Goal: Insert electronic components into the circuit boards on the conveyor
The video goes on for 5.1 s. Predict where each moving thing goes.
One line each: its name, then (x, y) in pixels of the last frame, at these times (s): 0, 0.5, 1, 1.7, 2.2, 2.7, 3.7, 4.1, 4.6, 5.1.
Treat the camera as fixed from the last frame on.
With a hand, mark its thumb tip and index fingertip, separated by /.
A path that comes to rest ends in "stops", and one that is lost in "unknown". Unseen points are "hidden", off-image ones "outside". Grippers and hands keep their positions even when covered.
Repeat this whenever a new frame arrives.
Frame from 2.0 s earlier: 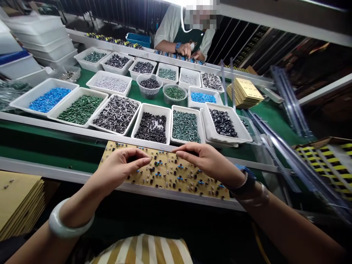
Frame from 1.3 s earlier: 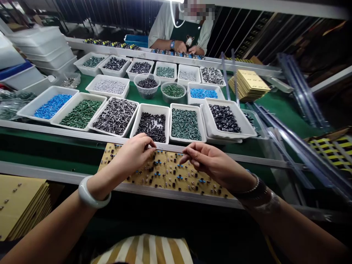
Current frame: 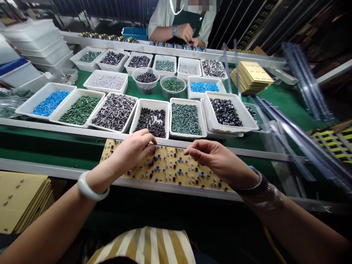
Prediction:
left hand: (154, 144)/(156, 145) (155, 153)/(157, 152) (153, 155)/(153, 157) (151, 154)/(152, 156) (151, 154)/(151, 156) (152, 156)/(151, 159) (149, 165)/(150, 165) stops
right hand: (187, 150)/(185, 156) (179, 157)/(179, 156) (177, 159)/(178, 161) (173, 154)/(166, 151) (191, 138)/(181, 147) (190, 149)/(183, 157) (177, 170)/(177, 170) (178, 171)/(178, 173) (177, 173)/(176, 174) (185, 155)/(177, 149)

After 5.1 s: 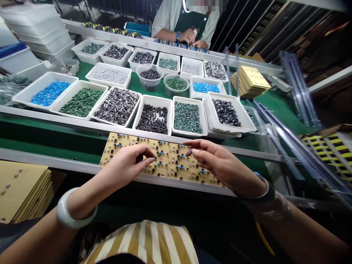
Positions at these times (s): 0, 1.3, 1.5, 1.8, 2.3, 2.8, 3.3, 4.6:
left hand: (155, 158)/(155, 159) (183, 166)/(185, 159) (206, 166)/(202, 160) (213, 158)/(210, 161) (223, 157)/(211, 161) (218, 169)/(211, 165) (202, 170)/(201, 173) (224, 165)/(212, 162)
right hand: (190, 150)/(181, 144) (226, 161)/(220, 151) (229, 159)/(223, 154) (241, 155)/(230, 164) (241, 165)/(227, 161) (232, 173)/(222, 169) (229, 173)/(225, 174) (225, 175)/(224, 178)

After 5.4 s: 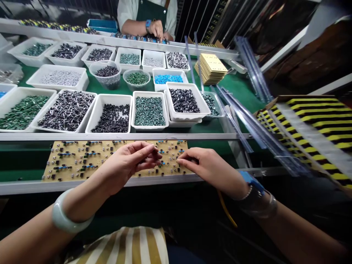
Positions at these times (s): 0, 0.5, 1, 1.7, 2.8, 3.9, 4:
left hand: (159, 145)/(155, 151) (157, 146)/(155, 148) (155, 150)/(156, 151) (155, 148)/(155, 151) (156, 135)/(156, 135) (156, 138)/(158, 138) (156, 138)/(157, 139)
right hand: (178, 160)/(179, 163) (184, 144)/(185, 152) (182, 150)/(177, 155) (186, 148)/(180, 153) (179, 150)/(179, 153) (187, 136)/(180, 139) (188, 135)/(183, 144)

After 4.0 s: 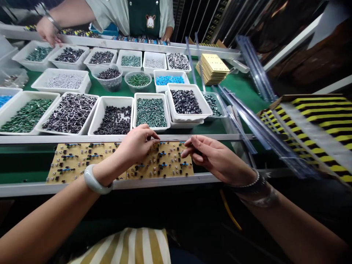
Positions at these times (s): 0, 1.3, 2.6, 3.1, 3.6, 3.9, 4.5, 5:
white tray of dark green capacitors: (150, 112) (150, 112) (150, 112) (154, 113) (145, 88) outside outside outside
left hand: (158, 140)/(159, 140) (146, 141)/(152, 132) unknown
right hand: (190, 137)/(185, 146) (180, 139)/(182, 141) (127, 113)/(118, 109) (145, 93)/(147, 93) (144, 59)/(156, 67) (108, 149)/(127, 153) (105, 217)/(124, 223) (101, 217)/(99, 217)

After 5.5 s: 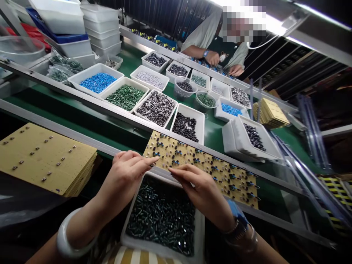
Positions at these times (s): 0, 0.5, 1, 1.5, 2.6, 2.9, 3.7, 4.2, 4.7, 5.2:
left hand: (147, 167)/(159, 159) (143, 160)/(149, 160) (143, 160)/(146, 159) (143, 158)/(146, 159) (166, 202)/(161, 212) (169, 200)/(168, 205) (146, 160)/(150, 156) (147, 150)/(147, 151) (150, 147)/(148, 150) (168, 171)/(166, 165)
right hand: (177, 177)/(168, 172) (174, 171)/(170, 169) (171, 178)/(166, 172) (156, 214)/(165, 212) (178, 164)/(176, 159) (180, 160)/(176, 156) (174, 158)/(172, 159) (154, 213)/(162, 212) (162, 202)/(156, 199) (182, 157)/(178, 153)

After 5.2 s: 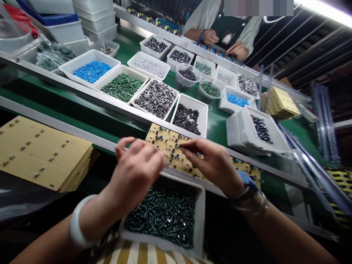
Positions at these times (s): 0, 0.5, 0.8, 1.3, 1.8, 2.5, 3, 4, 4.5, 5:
left hand: (168, 166)/(166, 160) (173, 196)/(169, 201) (166, 169)/(164, 170) (148, 143)/(150, 138) (151, 132)/(155, 133) (166, 176)/(174, 168) (191, 214)/(195, 218) (196, 181)/(203, 181) (191, 179)/(198, 182) (187, 174)/(193, 175)
right hand: (183, 151)/(179, 148) (180, 143)/(177, 142) (179, 142)/(178, 142) (153, 210)/(164, 202) (160, 210)/(163, 212) (178, 209)/(178, 213) (223, 201)/(223, 200) (220, 187)/(217, 188) (219, 187)/(217, 189) (216, 193)/(213, 187)

